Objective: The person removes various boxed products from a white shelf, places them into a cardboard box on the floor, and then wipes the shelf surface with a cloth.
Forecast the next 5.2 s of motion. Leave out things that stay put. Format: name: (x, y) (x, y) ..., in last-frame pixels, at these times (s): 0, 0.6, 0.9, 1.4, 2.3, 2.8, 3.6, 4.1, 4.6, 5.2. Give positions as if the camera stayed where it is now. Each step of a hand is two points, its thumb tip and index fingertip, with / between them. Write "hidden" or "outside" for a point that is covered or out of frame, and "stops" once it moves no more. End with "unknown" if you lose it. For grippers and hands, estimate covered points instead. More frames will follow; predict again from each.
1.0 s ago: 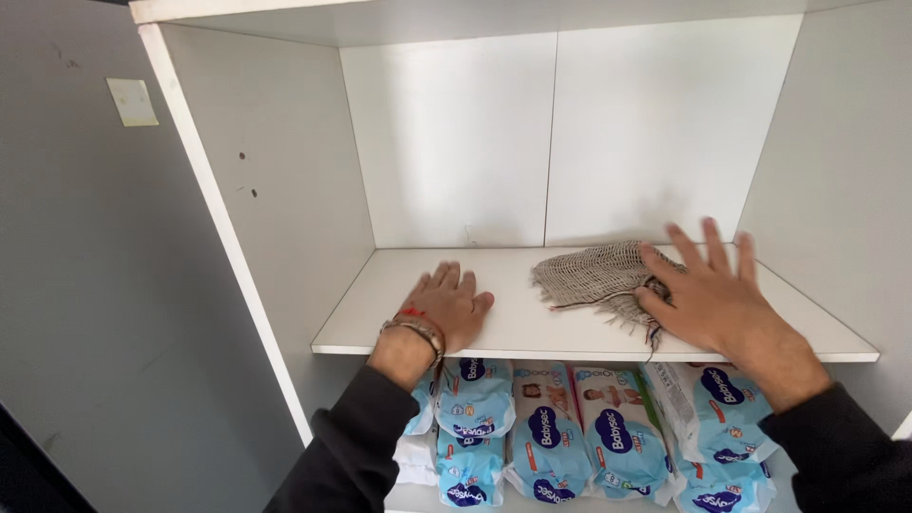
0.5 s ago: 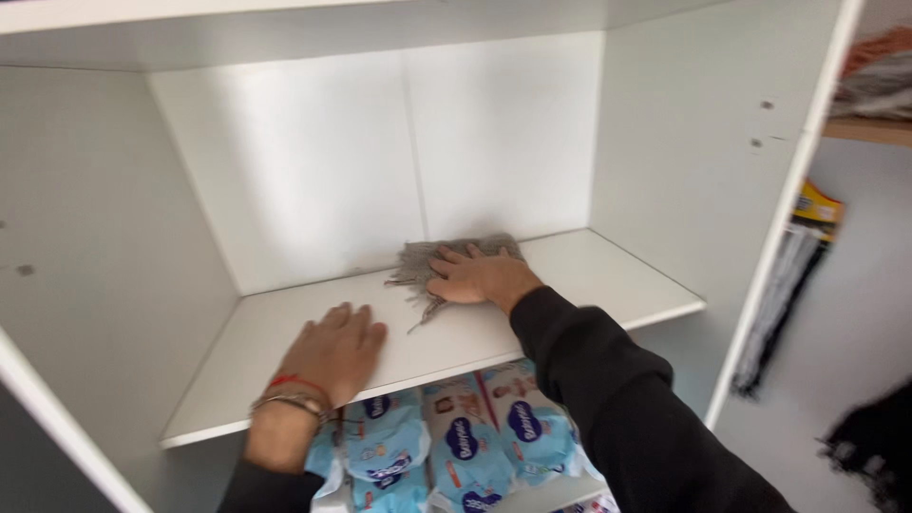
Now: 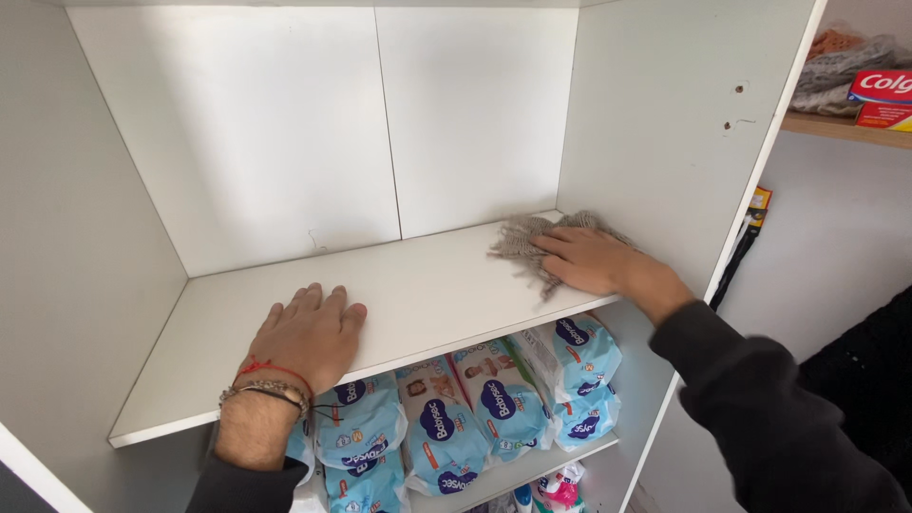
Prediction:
gray-beige woven cloth: (553, 245) (445, 320) (574, 268) (506, 228) (401, 286) (396, 279) (185, 355) (482, 300) (335, 340) (232, 384)
left hand: (359, 298)/(342, 290) (356, 299)/(340, 288) (356, 297)/(340, 289) (364, 297)/(349, 288) (378, 294)/(369, 284) (507, 271)/(485, 239) (295, 333)/(261, 326) (556, 315)/(538, 294) (439, 342)/(410, 321) (363, 374)/(322, 349)
right hand: (540, 257)/(534, 241) (429, 355)/(404, 316) (549, 282)/(540, 270) (479, 236)/(490, 226) (516, 240)/(502, 236) (510, 265)/(498, 265) (524, 266)/(503, 261) (525, 255)/(509, 260) (522, 255)/(504, 260) (536, 272)/(527, 274)

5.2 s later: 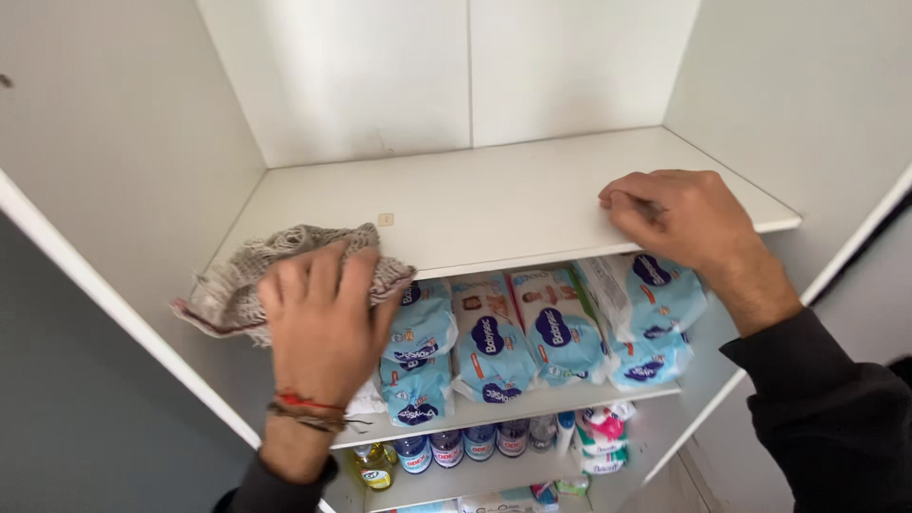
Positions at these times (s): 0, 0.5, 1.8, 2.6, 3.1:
gray-beige woven cloth: (289, 278) (565, 261) outside outside outside
left hand: (412, 288)/(374, 257) (648, 316)/(632, 278) outside outside outside
right hand: (617, 203)/(605, 205) (639, 334)/(624, 311) outside outside outside

